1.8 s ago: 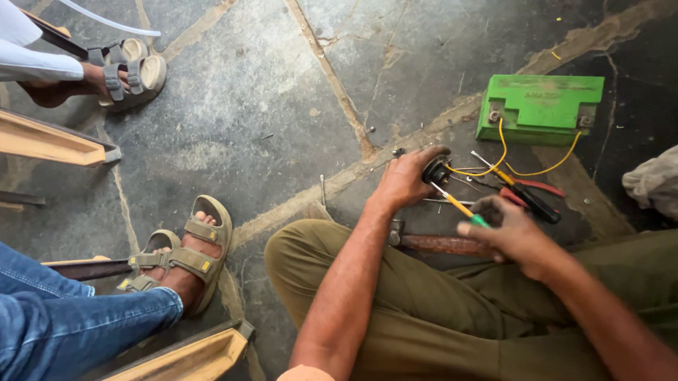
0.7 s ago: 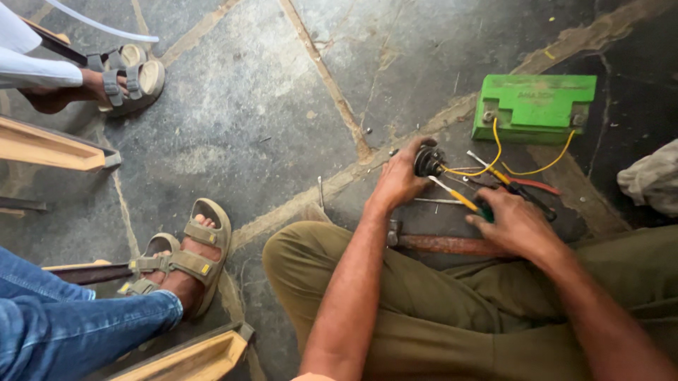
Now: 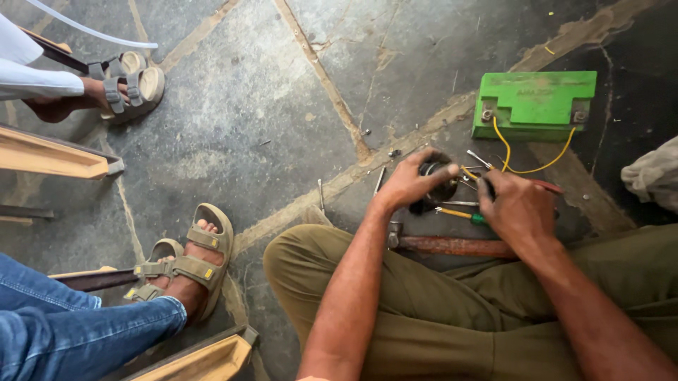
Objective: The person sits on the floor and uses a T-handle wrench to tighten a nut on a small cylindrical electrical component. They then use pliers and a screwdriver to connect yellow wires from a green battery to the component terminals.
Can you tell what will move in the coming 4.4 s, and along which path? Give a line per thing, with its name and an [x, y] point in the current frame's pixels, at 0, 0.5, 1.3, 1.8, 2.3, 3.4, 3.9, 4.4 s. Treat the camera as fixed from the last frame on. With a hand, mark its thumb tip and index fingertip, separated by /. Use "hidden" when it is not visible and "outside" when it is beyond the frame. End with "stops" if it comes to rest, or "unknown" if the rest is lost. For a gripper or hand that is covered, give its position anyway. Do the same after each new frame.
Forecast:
black round electrical horn: [438, 184] [439, 186] [440, 188] [445, 193] [445, 195] [444, 193] stops
yellow battery wire: [549, 164] [565, 151] [543, 156] [543, 157] [543, 156] [553, 160] [551, 158] [549, 154]
left hand: [454, 173]/[446, 159] [447, 163]/[442, 158] [452, 165]/[439, 162] [458, 167]/[448, 164] [458, 172]/[451, 168] [448, 177]/[450, 172] [450, 167]/[446, 171] [451, 173]/[444, 175]
right hand: [481, 181]/[490, 184] [507, 164]/[522, 154] [482, 194]/[482, 185] [481, 193]/[484, 185] [477, 194]/[482, 184] [485, 185]/[496, 176] [485, 190]/[491, 182] [478, 187]/[481, 172]

